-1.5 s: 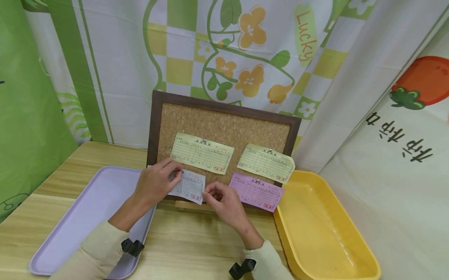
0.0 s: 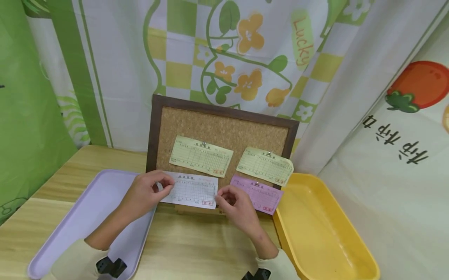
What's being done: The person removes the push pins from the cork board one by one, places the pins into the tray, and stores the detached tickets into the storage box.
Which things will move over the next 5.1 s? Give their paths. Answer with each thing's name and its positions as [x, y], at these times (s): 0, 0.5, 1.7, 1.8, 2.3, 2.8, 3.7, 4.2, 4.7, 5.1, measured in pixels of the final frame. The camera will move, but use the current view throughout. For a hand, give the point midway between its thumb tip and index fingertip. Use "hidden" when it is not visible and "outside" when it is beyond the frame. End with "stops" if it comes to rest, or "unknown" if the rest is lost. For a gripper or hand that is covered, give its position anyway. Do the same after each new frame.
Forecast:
white paper ticket: [187, 189] [205, 193] [264, 203] [270, 202] [289, 211] [302, 218] [307, 229] stops
left hand: [176, 185] [160, 192] [136, 207] [134, 208] [127, 212] [127, 213] [128, 215] [135, 210] [155, 198] [171, 190]
right hand: [219, 196] [237, 203] [296, 213] [301, 213] [322, 219] [335, 225] [334, 232] [323, 224] [292, 207] [267, 196]

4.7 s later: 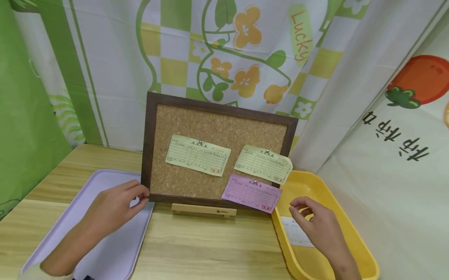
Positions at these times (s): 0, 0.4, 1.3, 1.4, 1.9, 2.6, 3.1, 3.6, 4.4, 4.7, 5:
left hand: [151, 199] [167, 191] [186, 179] [188, 177] [195, 165] [204, 151] [205, 145] stops
right hand: [291, 206] [266, 195] [234, 179] [231, 176] [226, 165] [225, 156] stops

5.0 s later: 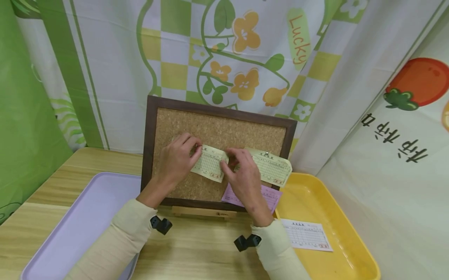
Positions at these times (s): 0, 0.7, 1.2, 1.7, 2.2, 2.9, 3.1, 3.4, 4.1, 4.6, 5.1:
yellow paper ticket: [202, 159] [201, 159] [201, 161] [201, 161] [202, 162] [201, 165] [200, 166] [200, 171] [204, 176] [208, 179] [215, 183]
left hand: [204, 146] [203, 146] [203, 147] [203, 147] [205, 146] [205, 150] [204, 151] [204, 155] [204, 168] [199, 171] [187, 177]
right hand: [226, 157] [223, 160] [226, 157] [226, 159] [226, 160] [226, 161] [227, 162] [229, 164] [232, 166] [235, 168] [242, 173]

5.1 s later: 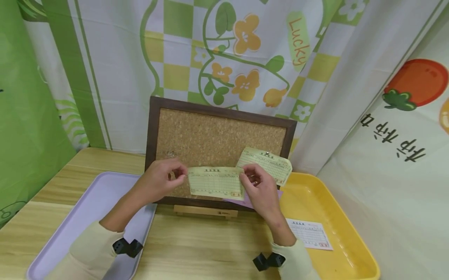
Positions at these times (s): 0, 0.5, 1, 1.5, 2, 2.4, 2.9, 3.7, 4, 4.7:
yellow paper ticket: [216, 182] [235, 191] [259, 199] [281, 206] [293, 207] [298, 211] [304, 216] [294, 223] stops
left hand: [189, 176] [167, 184] [145, 191] [125, 197] [119, 201] [116, 204] [114, 208] [116, 207] [124, 206] [169, 203]
right hand: [243, 172] [263, 181] [286, 190] [312, 201] [325, 209] [330, 212] [334, 216] [329, 219] [325, 218] [306, 210]

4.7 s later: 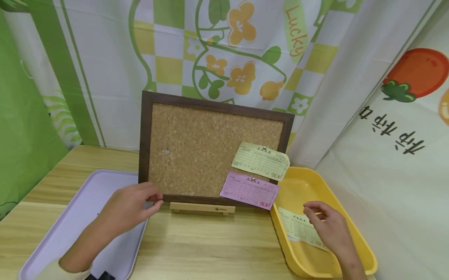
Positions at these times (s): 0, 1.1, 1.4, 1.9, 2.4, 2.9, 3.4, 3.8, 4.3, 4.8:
left hand: [164, 201] [247, 194] [253, 186] [255, 179] [256, 179] [257, 179] [258, 181] [259, 182] [259, 182] [255, 188]
right hand: [304, 205] [285, 190] [283, 188] [280, 191] [280, 192] [280, 194] [281, 196] [281, 196] [281, 195] [284, 194]

